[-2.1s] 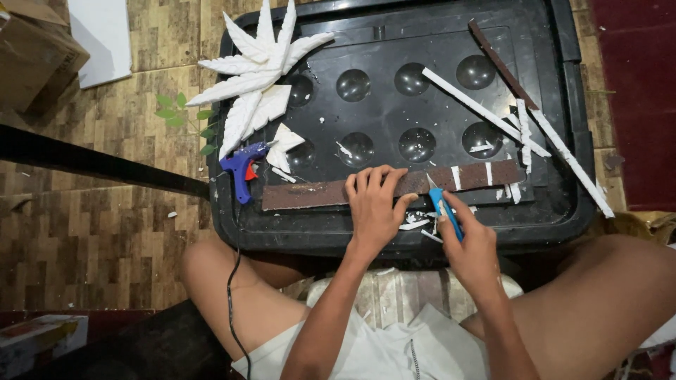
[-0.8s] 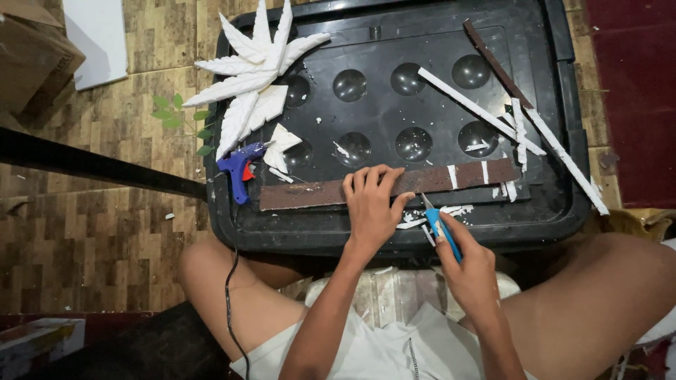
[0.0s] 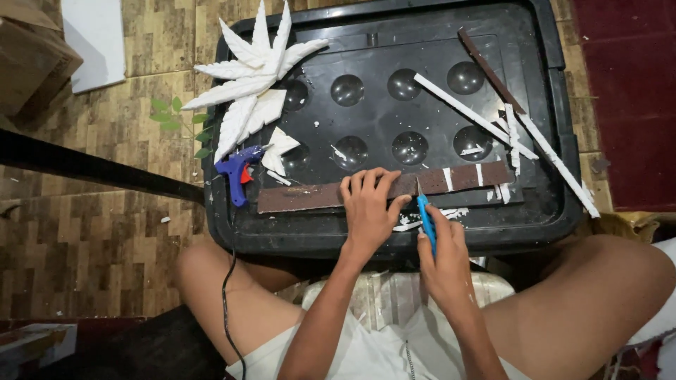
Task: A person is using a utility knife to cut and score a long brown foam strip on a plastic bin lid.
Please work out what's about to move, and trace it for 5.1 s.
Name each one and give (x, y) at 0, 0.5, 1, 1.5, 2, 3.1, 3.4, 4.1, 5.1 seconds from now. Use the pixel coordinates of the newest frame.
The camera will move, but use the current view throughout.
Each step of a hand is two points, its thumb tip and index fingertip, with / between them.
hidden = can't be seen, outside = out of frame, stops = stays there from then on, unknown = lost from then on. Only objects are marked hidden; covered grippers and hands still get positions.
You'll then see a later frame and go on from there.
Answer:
blue utility knife: (426, 215) (423, 213) (421, 211) (422, 211) (424, 210) (425, 212) (425, 215) (427, 224) (437, 199)
right hand: (422, 236)/(426, 208) (419, 232)/(421, 205) (418, 230)/(420, 202) (419, 229)/(422, 203) (417, 228)/(422, 201) (416, 228)/(422, 203) (418, 231)/(424, 205) (422, 241)/(428, 214) (447, 211)/(443, 191)

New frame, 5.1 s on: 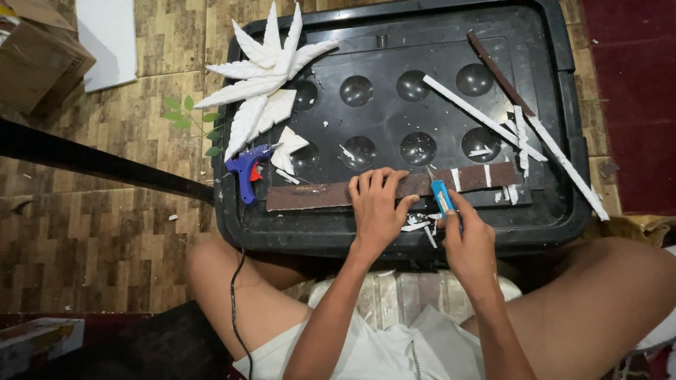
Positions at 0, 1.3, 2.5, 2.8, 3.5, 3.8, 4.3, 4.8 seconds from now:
blue utility knife: (444, 201) (445, 205) (441, 223) (442, 224) (448, 228) (463, 217) (445, 212) (442, 212)
right hand: (454, 213)/(450, 194) (455, 220)/(450, 200) (452, 243)/(449, 219) (451, 244)/(449, 220) (459, 241)/(452, 216) (474, 233)/(469, 206) (454, 227)/(450, 208) (452, 229)/(448, 209)

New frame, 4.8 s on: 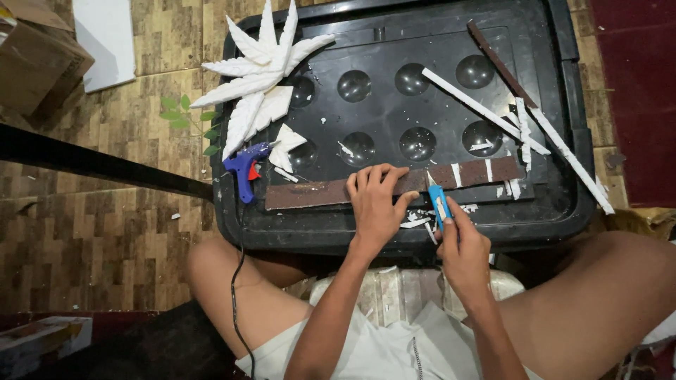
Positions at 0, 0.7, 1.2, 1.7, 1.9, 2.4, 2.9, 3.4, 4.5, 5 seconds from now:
blue utility knife: (440, 206) (451, 197) (443, 195) (441, 193) (441, 196) (440, 191) (441, 197) (441, 200) (441, 206) (440, 210)
right hand: (451, 222)/(447, 202) (461, 214)/(457, 193) (452, 214)/(448, 189) (451, 214)/(448, 187) (454, 217)/(449, 191) (452, 210)/(447, 187) (451, 217)/(447, 191) (454, 221)/(447, 194) (452, 228)/(447, 199) (451, 234)/(445, 205)

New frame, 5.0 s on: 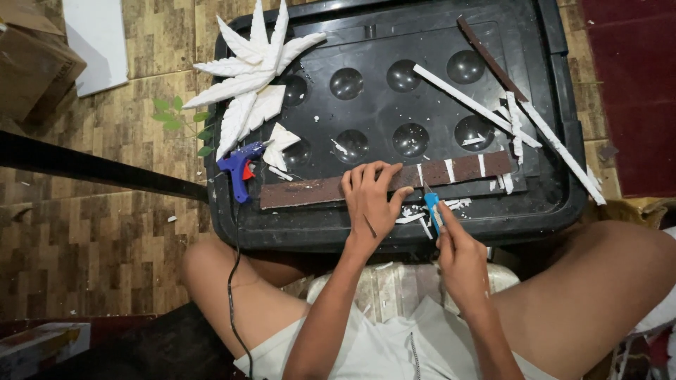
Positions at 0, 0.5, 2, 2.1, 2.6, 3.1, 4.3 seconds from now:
right hand: (445, 233)/(439, 205) (445, 235)/(440, 209) (444, 219)/(441, 194) (442, 220)/(440, 195) (440, 221)/(436, 194) (447, 214)/(446, 188) (445, 223)/(441, 196)

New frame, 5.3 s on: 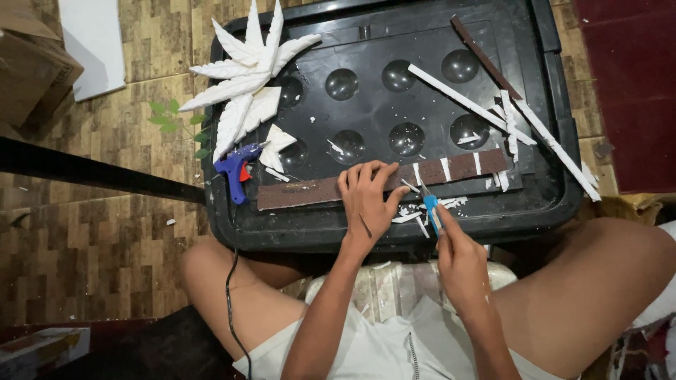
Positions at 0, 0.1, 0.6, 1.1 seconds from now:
blue utility knife: (433, 211) (433, 214) (436, 199) (433, 192)
right hand: (444, 236)/(436, 207) (444, 236)/(436, 208) (444, 221)/(440, 192) (442, 210)/(438, 185)

